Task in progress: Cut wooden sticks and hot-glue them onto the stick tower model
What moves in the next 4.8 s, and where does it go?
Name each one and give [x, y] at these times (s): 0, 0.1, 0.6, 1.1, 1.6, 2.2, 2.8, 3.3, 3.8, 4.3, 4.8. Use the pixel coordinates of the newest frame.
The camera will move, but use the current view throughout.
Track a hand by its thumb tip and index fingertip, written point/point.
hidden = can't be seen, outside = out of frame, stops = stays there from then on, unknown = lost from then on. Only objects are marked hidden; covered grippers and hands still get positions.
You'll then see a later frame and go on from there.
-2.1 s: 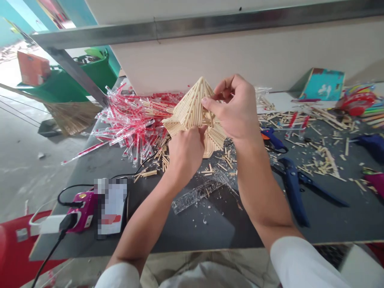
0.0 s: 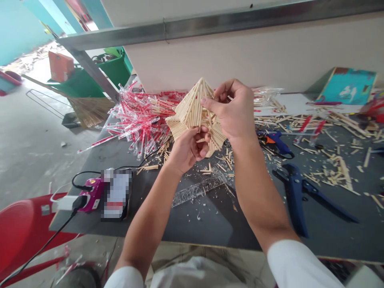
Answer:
short wooden stick: [200, 118] [200, 117] [201, 116] [200, 116] [201, 115] [202, 115] [200, 115] [200, 115] [201, 116] [206, 151] [210, 175]
left hand: [200, 127]/[208, 132] [201, 128]/[206, 131] [201, 128]/[202, 133] [200, 128]/[203, 131] [199, 128]/[204, 129] [201, 127]/[201, 129] [199, 128]/[199, 129] [200, 128]/[198, 129] [200, 128]/[198, 131] [203, 165]/[202, 175] [207, 179]/[205, 185]
right hand: [202, 90]/[214, 96] [202, 89]/[214, 95] [201, 94]/[213, 95] [201, 95]/[214, 95] [201, 96]/[213, 94] [201, 94]/[214, 95] [200, 96]/[213, 95] [200, 94]/[211, 95] [203, 96]/[214, 95] [211, 152]/[213, 145] [213, 178]/[208, 178]

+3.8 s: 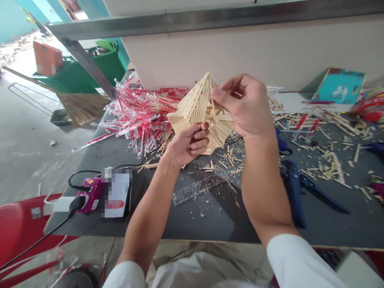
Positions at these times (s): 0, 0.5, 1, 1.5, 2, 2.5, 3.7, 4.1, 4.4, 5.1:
short wooden stick: [207, 113] [211, 148] [213, 172] [210, 172] [210, 173] [210, 171] [214, 179] stops
blue-handled cutters: [298, 185] [298, 185] [298, 185] [298, 185] [298, 185] [298, 185] [298, 185] [298, 188] [309, 191] [231, 205]
left hand: [205, 125]/[204, 128] [209, 163]/[208, 172] [210, 177]/[209, 182] [209, 177]/[207, 183] [208, 178]/[207, 185] [207, 169]/[212, 171] [217, 182]/[215, 183] [218, 182]/[217, 188] [220, 187]/[220, 193] [219, 187]/[216, 199]
right hand: [211, 91]/[220, 92] [223, 148]/[223, 141] [216, 175]/[211, 175] [217, 175]/[210, 174] [219, 176]/[210, 175] [219, 176]/[214, 171] [269, 196]/[286, 175] [288, 192]/[309, 180] [309, 200]/[308, 196] [235, 204]/[237, 210]

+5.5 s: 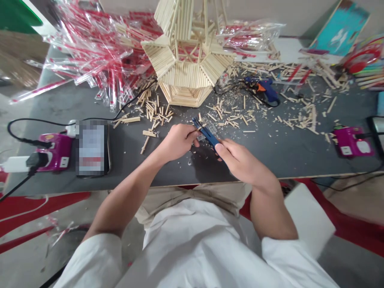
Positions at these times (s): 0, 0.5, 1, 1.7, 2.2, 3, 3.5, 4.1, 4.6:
blue-handled cutters: [209, 137] [212, 139] [209, 135] [213, 138] [216, 139] stops
right hand: [216, 145]/[217, 157] [219, 144]/[215, 155] [218, 144]/[216, 155] [212, 148]/[209, 149] [214, 153]/[209, 146] [214, 152]/[208, 144] [214, 157]/[214, 134] [216, 157]/[213, 135] [215, 149]/[220, 158]

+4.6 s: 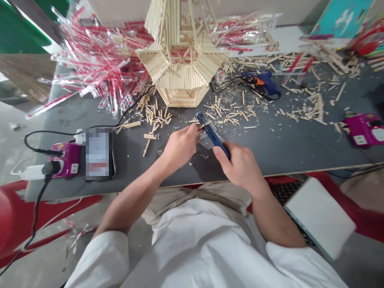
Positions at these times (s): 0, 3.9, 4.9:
short wooden stick: [202, 127] [192, 61] [151, 40]
blue-handled cutters: [214, 138] [231, 129] [231, 129]
blue hot glue gun: [264, 82] hidden outside
left hand: [195, 135]/[198, 137] [166, 72]/[172, 89] [149, 47]/[145, 71]

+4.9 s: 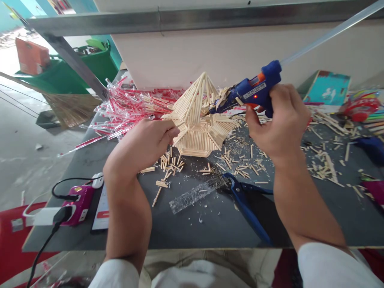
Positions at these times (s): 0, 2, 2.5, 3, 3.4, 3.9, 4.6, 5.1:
short wooden stick: [179, 126] [194, 125] [200, 132] [180, 125] [141, 128] [146, 132] stops
blue hot glue gun: [252, 92] [246, 125] [244, 129] [244, 123] [262, 98] [266, 93] [253, 96] [252, 96]
left hand: [177, 131]/[170, 144] [207, 142]/[205, 140] [210, 147]/[211, 147] [191, 137]/[188, 140] [151, 140]/[141, 144] [154, 143]/[149, 144] [151, 147]/[149, 147] [153, 147]/[148, 149]
right hand: [249, 110]/[256, 88] [239, 129]/[236, 115] [237, 134]/[233, 122] [241, 132]/[235, 119] [247, 116]/[252, 90] [233, 116]/[264, 85] [243, 112]/[252, 85] [244, 111]/[249, 88]

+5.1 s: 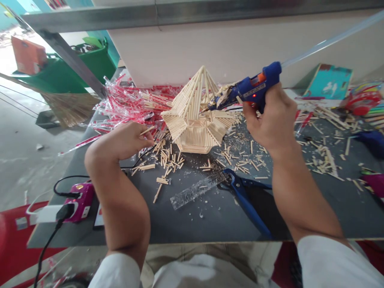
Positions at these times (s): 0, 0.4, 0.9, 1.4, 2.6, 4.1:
right hand: [244, 106]/[249, 81] [244, 106]/[249, 82] [245, 106]/[249, 84] [243, 106]/[249, 86] [244, 103]/[249, 78] [242, 98]/[251, 80]

